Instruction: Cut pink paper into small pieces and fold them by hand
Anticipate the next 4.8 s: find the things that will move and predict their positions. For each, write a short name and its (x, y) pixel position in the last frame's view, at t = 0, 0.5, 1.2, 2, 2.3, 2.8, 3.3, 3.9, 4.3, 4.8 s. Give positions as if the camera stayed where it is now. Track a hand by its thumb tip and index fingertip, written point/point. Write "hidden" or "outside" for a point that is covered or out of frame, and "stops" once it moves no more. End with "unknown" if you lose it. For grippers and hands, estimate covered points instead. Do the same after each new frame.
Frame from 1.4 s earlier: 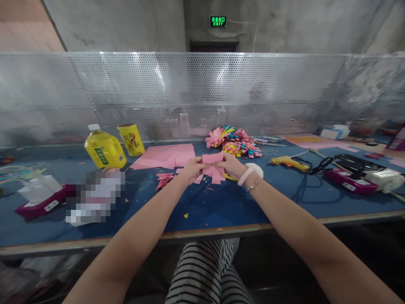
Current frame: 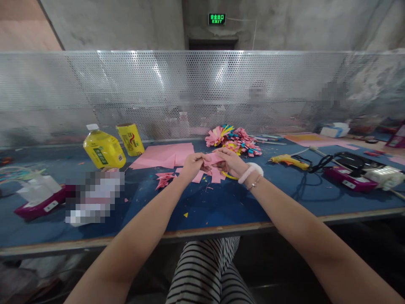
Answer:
left hand: (203, 163)/(209, 160) (204, 163)/(209, 160) (204, 163)/(213, 163) (204, 165)/(206, 164) (211, 161)/(210, 161) (213, 160)/(208, 161) (218, 168)/(212, 168) (212, 158)/(209, 159) (212, 158)/(209, 160) (209, 155)/(207, 160)
right hand: (216, 153)/(215, 152) (216, 153)/(215, 151) (215, 153)/(214, 151) (214, 159)/(214, 154) (212, 161)/(212, 156) (213, 158)/(214, 155) (213, 156)/(215, 158) (212, 158)/(220, 162) stops

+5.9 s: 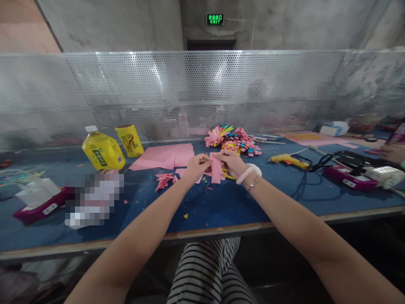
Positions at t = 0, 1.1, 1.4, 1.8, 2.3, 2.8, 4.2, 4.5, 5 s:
small pink paper piece: (215, 161) (216, 161) (215, 163) (219, 158) (209, 157) (210, 160) (201, 151) (194, 146) (193, 144)
yellow and red handled scissors: (228, 175) (228, 175) (228, 175) (228, 175) (228, 175) (228, 175) (229, 169) (215, 162) (214, 162)
left hand: (214, 162)/(210, 163) (213, 163)/(211, 167) (211, 159)/(206, 168) (215, 168)/(213, 171) (208, 153)/(209, 159) (211, 160)/(208, 164) (208, 159)/(205, 156) (202, 154)/(201, 153) (199, 151)/(199, 152)
right hand: (214, 155)/(220, 159) (216, 153)/(222, 158) (213, 156)/(220, 160) (220, 148)/(226, 153) (214, 159)/(212, 158) (212, 159)/(215, 160) (220, 168)/(230, 171) (209, 162)/(213, 167) (211, 162)/(215, 168)

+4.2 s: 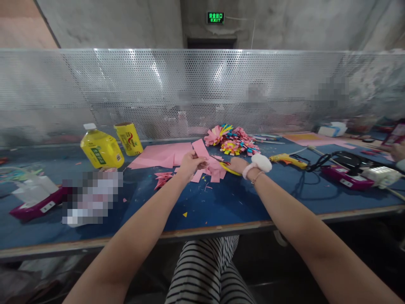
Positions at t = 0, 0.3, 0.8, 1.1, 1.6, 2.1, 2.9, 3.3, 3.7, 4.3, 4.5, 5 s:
small pink paper piece: (201, 149) (194, 145) (193, 143) (192, 143) (189, 142) (192, 142) (190, 141) (191, 142) (203, 152) (214, 161) (213, 160) (209, 162)
yellow and red handled scissors: (228, 168) (214, 161) (213, 161) (213, 161) (211, 163) (211, 163) (208, 162) (217, 165) (223, 168) (224, 172) stops
left hand: (208, 158)/(204, 155) (202, 153)/(200, 152) (198, 150)/(199, 151) (193, 145)/(197, 152) (192, 144)/(194, 155) (194, 145)/(198, 154) (192, 145)/(196, 153) (194, 146)/(197, 153) (202, 155)/(203, 158) (211, 164)/(210, 169) (212, 162)/(210, 169) (207, 158)/(205, 166)
right hand: (219, 167)/(229, 170) (209, 160)/(212, 166) (211, 161)/(215, 167) (209, 162)/(213, 168) (208, 165)/(210, 170) (208, 162)/(210, 171) (203, 163)/(211, 173) unknown

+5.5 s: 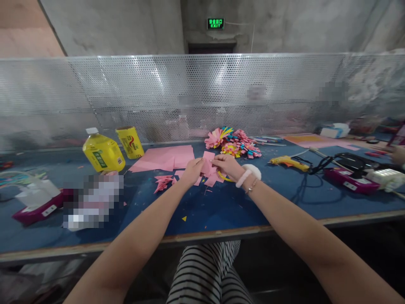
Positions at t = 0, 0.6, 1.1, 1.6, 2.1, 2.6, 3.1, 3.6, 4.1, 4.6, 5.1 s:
left hand: (205, 159)/(205, 167) (204, 157)/(204, 161) (204, 157)/(203, 159) (211, 162)/(210, 160) (209, 167)/(210, 160) (207, 165)/(208, 159) (203, 158)/(204, 158) (207, 161)/(204, 157) (209, 160)/(208, 154) (210, 160)/(208, 157) (210, 161)/(208, 158)
right hand: (209, 162)/(215, 165) (211, 161)/(213, 165) (208, 163)/(216, 167) (211, 162)/(219, 165) (211, 163)/(215, 162) (215, 162)/(212, 161) (221, 155)/(214, 156) (216, 159)/(214, 157) (212, 164)/(212, 158) (214, 161)/(213, 157) (214, 160)/(214, 159)

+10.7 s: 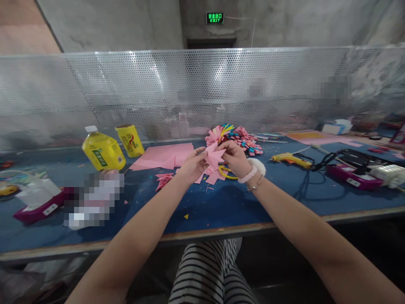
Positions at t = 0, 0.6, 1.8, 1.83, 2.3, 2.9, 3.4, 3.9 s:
small pink paper piece: (214, 155) (216, 157) (218, 158) (218, 158) (218, 158) (216, 160) stops
left hand: (209, 152)/(206, 149) (215, 156)/(213, 151) (216, 158)/(213, 155) stops
right hand: (218, 154)/(219, 151) (219, 154)/(218, 148) (217, 152)/(219, 149) (217, 152)/(219, 149) (217, 152)/(215, 151) (214, 155)/(213, 150) (214, 155)/(214, 156) (225, 143)/(225, 148)

